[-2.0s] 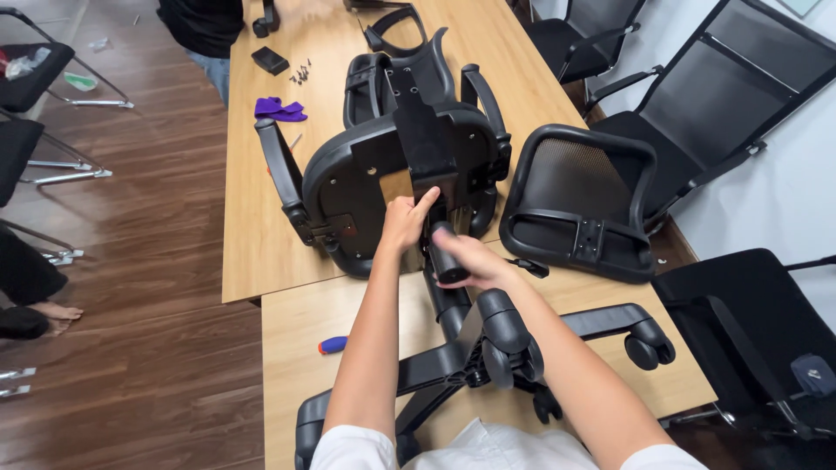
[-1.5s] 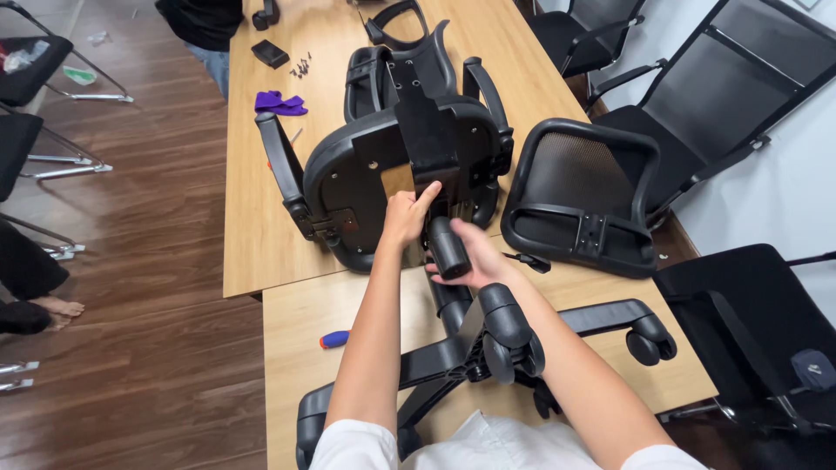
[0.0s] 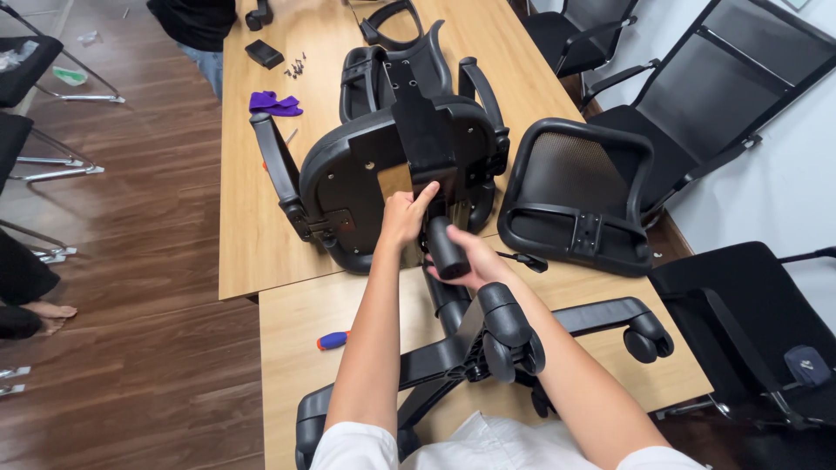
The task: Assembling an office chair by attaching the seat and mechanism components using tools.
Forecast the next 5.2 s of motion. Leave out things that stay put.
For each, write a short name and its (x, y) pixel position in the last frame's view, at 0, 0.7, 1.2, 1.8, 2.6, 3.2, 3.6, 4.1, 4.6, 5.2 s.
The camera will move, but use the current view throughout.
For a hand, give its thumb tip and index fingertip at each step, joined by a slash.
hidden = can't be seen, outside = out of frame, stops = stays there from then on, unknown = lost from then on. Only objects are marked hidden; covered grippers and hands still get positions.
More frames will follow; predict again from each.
right hand: (451, 225)/(435, 237) (463, 218)/(431, 245) (460, 222)/(429, 242) (454, 223)/(428, 235) (464, 221)/(442, 238) (453, 220)/(436, 237) (459, 225)/(443, 231) (473, 228)/(456, 234) (467, 224)/(445, 238) (458, 223)/(445, 230)

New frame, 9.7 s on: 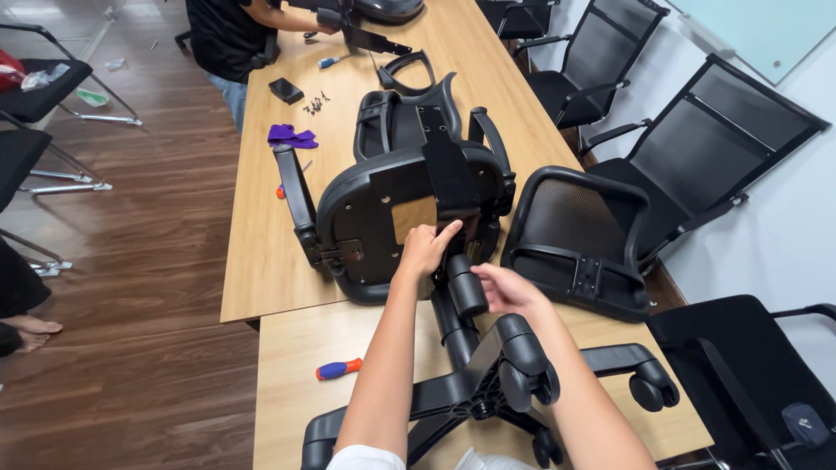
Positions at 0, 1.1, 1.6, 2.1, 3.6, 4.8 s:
right hand: (474, 269)/(464, 279) (447, 282)/(459, 270) (441, 285)/(466, 270) (465, 269)/(453, 274) (453, 272)/(449, 281) (462, 253)/(450, 280)

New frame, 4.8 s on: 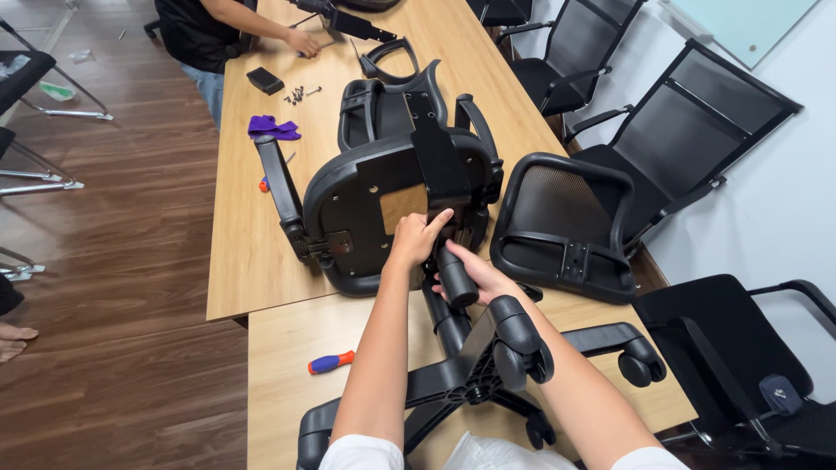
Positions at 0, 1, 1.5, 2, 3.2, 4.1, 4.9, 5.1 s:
black cylindrical tension knob: (456, 278) (473, 289) (471, 295) (505, 261) (474, 240) (466, 237) stops
left hand: (449, 212)/(431, 238) (447, 214)/(425, 242) (447, 215)/(424, 242) (445, 216)/(424, 243) (452, 219)/(442, 227) (418, 243)/(442, 237) (450, 227)/(453, 230) (440, 218)/(452, 209)
right hand: (450, 241)/(439, 268) (457, 290)/(461, 293) (459, 306)/(466, 299) (489, 264)/(494, 246) (476, 199)/(468, 204) (466, 193)/(444, 192) stops

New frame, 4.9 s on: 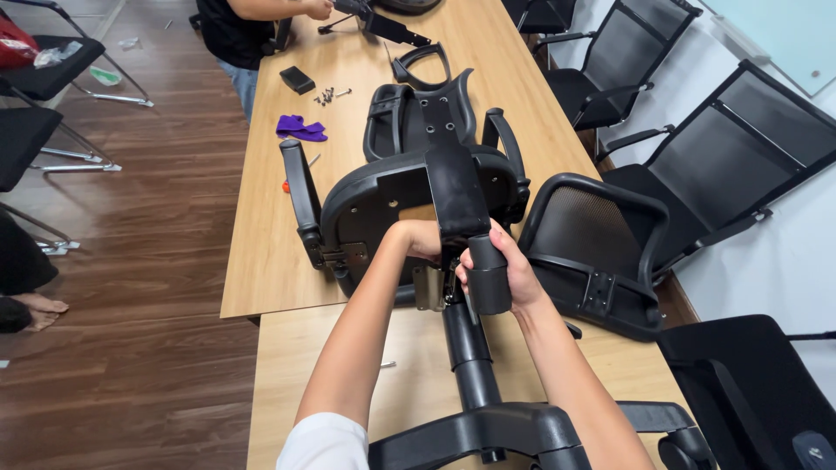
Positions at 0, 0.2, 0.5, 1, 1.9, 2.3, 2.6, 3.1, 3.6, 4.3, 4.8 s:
black cylindrical tension knob: (487, 275) (487, 276) (486, 278) (478, 279) (467, 283) (471, 284) (465, 287) (467, 289) (470, 287) (453, 295) (359, 312)
long silver bolt: (470, 307) (455, 294) (430, 274) (386, 238) (311, 396) (315, 396) (317, 395) (308, 402) stops
wheeled chair base with column, mechanism and bracket: (472, 362) (474, 362) (472, 363) (469, 362) (464, 370) (461, 373) (459, 373) (461, 373) (467, 373) stops
left hand: (470, 257)/(473, 260) (460, 246)/(473, 237) (444, 225)/(450, 219) (384, 195)/(390, 196) (302, 367)/(301, 367) (293, 372)/(289, 377) (296, 375)/(292, 384) (353, 306)/(331, 327) (490, 282)/(463, 265) (455, 290)/(454, 272) (385, 326)/(381, 285)
right hand: (493, 228)/(467, 222) (493, 228)/(465, 221) (492, 231)/(463, 220) (481, 232)/(456, 225) (485, 229)/(460, 233) (489, 234)/(468, 235) (482, 240)/(460, 237) (477, 243)/(457, 236) (483, 242)/(458, 231) (485, 232)/(449, 233) (482, 228)/(458, 226)

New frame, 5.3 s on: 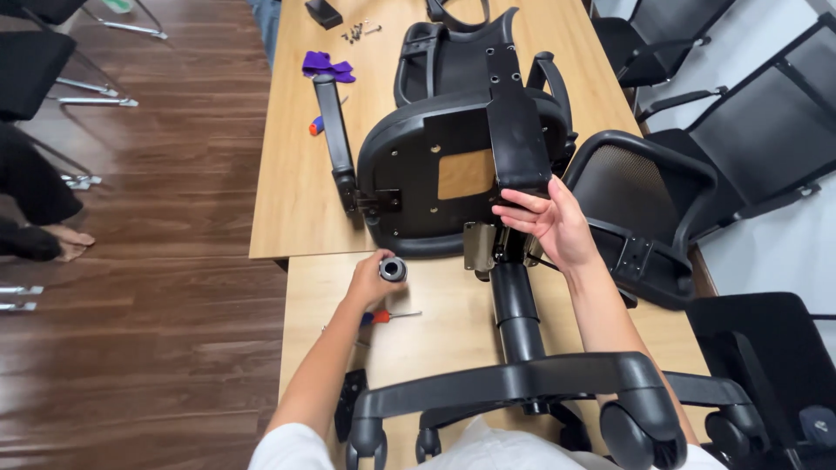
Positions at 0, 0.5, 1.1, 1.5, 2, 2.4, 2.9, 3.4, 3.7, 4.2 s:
long silver bolt: (359, 343) (359, 343) (354, 338) (346, 271) (392, 269) hidden hidden hidden hidden hidden
wheeled chair base with column, mechanism and bracket: (517, 319) (514, 314) (522, 320) (516, 316) (514, 322) (515, 325) (514, 325) (519, 324) (513, 321) (496, 318)
left hand: (406, 285)/(392, 257) (379, 272)/(371, 265) (334, 322)/(334, 315) (320, 261)/(312, 249) (374, 253)/(372, 239) (374, 262)/(377, 252) (491, 261)/(491, 214) (511, 215)/(506, 194) (497, 185)/(495, 175) (491, 180)/(487, 177)
right hand: (557, 179)/(518, 177) (559, 176)/(521, 173) (562, 176)/(517, 182) (546, 176)/(512, 180) (546, 177)/(509, 187) (548, 178)/(511, 188) (541, 180)/(511, 179) (540, 178)/(518, 182) (533, 177)/(515, 182) (530, 200)/(521, 200)

